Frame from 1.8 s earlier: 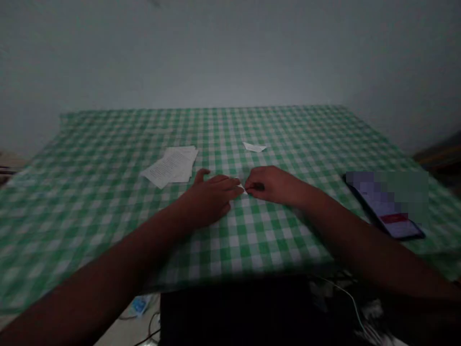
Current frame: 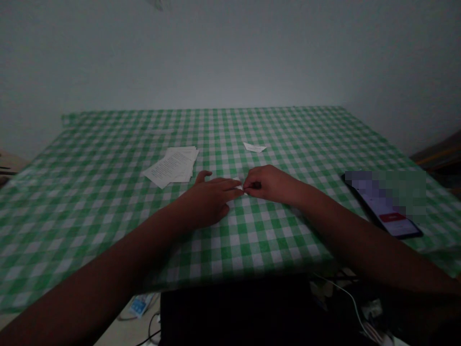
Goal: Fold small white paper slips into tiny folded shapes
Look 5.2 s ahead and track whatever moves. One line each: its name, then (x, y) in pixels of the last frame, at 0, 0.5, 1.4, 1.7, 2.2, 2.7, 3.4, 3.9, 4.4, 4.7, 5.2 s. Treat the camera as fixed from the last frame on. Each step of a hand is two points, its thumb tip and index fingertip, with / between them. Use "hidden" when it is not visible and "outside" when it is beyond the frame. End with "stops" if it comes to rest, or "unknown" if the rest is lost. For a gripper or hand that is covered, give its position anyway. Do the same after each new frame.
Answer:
small folded white paper slip: (239, 187) (239, 187) (239, 187) (239, 187) (239, 187) (238, 186) (234, 196) (235, 197) (235, 195) (236, 194) (234, 189)
left hand: (223, 204)/(244, 194) (223, 204)/(244, 194) (223, 204)/(244, 194) (223, 204)/(243, 194) (223, 205)/(243, 194) (229, 203)/(246, 192) (222, 205)/(235, 195) (229, 202)/(237, 195) (233, 204)/(237, 199) (236, 202)/(238, 200) (236, 195)/(235, 194)
right hand: (247, 191)/(245, 192) (244, 187)/(244, 190) (248, 191)/(246, 193) (249, 192)/(246, 194) (246, 189)/(245, 191) (246, 180)/(244, 183) (240, 200)/(239, 192) (236, 209)/(236, 191) (237, 205)/(237, 193) (242, 199)/(239, 195) (240, 200)/(237, 195)

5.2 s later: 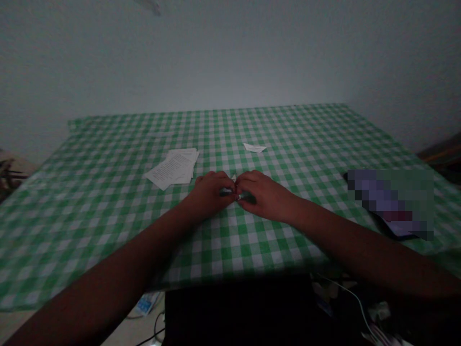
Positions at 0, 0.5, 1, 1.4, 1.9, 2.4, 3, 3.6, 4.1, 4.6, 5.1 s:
left hand: (236, 196)/(236, 195) (234, 191)/(235, 194) (233, 193)/(235, 193) (235, 195)/(236, 194) (234, 194)/(237, 194) (225, 194)/(234, 191) (233, 198)/(240, 196) stops
right hand: (241, 201)/(237, 197) (240, 201)/(239, 202) (244, 205)/(244, 205) (242, 201)/(242, 203) (240, 200)/(236, 198) (240, 203)/(239, 207) stops

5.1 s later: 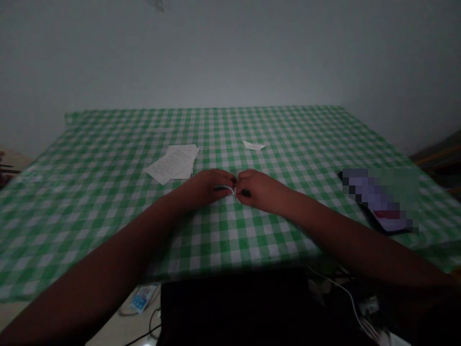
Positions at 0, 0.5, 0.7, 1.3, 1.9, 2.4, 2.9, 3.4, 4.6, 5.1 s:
small folded white paper slip: (233, 190) (236, 188) (237, 188) (234, 182) (234, 181) (232, 185) (234, 185) (235, 184) (236, 187) (236, 187)
left hand: (230, 192)/(236, 191) (230, 192)/(234, 190) (231, 192)/(236, 188) (230, 188)/(230, 177) (230, 184)/(231, 176) (234, 191)/(239, 180) (232, 185)/(231, 182) (237, 195)/(235, 184) (229, 188)/(235, 177) (228, 188)/(236, 179)
right hand: (237, 196)/(238, 200) (248, 178)/(249, 182) (246, 182)/(244, 187) (239, 185)/(233, 178) (236, 185)/(237, 181) (234, 188)/(237, 183) (235, 191)/(235, 185) (235, 190)/(237, 184) (242, 185)/(236, 180) (244, 184)/(240, 183)

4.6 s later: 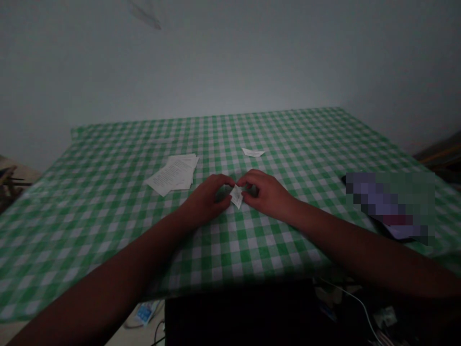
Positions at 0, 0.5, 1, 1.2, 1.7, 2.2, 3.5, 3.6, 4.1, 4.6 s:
left hand: (230, 198)/(235, 186) (228, 197)/(236, 188) (227, 204)/(238, 196) (229, 205)/(240, 201) (229, 206)/(240, 205) (230, 207)/(241, 205) (228, 200)/(232, 198) (232, 200)/(232, 197) (225, 195)/(228, 192) (230, 203)/(237, 201)
right hand: (243, 194)/(237, 189) (245, 193)/(241, 192) (246, 197)/(238, 198) (246, 202)/(238, 202) (238, 206)/(242, 204) (238, 207)/(242, 203) (242, 198)/(238, 199) (243, 198)/(239, 199) (241, 198)/(238, 199) (242, 193)/(239, 192)

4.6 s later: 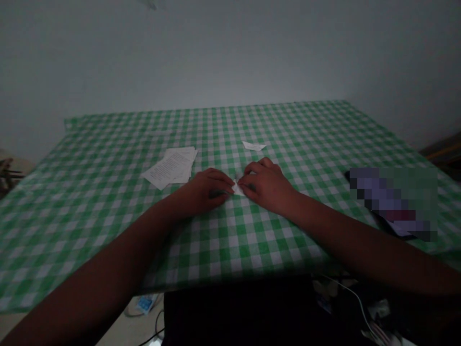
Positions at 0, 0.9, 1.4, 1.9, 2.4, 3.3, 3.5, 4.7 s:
left hand: (229, 198)/(237, 196) (220, 194)/(240, 186) (225, 196)/(240, 188) (225, 196)/(240, 189) (225, 196)/(240, 188) (228, 207)/(244, 198) stops
right hand: (242, 188)/(239, 187) (238, 198)/(239, 185) (240, 191)/(239, 187) (240, 190)/(239, 188) (238, 198)/(238, 187) (251, 191)/(240, 187) (248, 192)/(241, 188) (255, 188)/(242, 189)

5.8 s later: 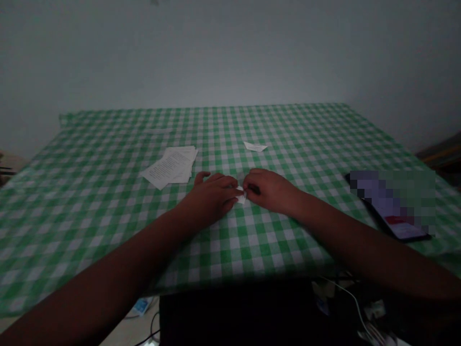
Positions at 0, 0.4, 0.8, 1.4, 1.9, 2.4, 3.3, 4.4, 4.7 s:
small folded white paper slip: (241, 195) (240, 194) (239, 195) (239, 195) (237, 188) (237, 188) (239, 184) (239, 193) (240, 195)
left hand: (235, 199)/(244, 195) (233, 198)/(241, 196) (235, 205)/(242, 195) (232, 197)/(237, 196) (232, 190)/(232, 189) (232, 185)/(231, 187) (232, 188)/(228, 182) (234, 192)/(235, 188) (233, 193)/(235, 189)
right hand: (248, 192)/(246, 193) (245, 191)/(244, 191) (253, 195)/(253, 197) (242, 196)/(243, 197) (241, 188)/(240, 190) (241, 186)/(240, 188) (240, 190)/(241, 180) (239, 189)/(238, 188) (239, 190)/(238, 190)

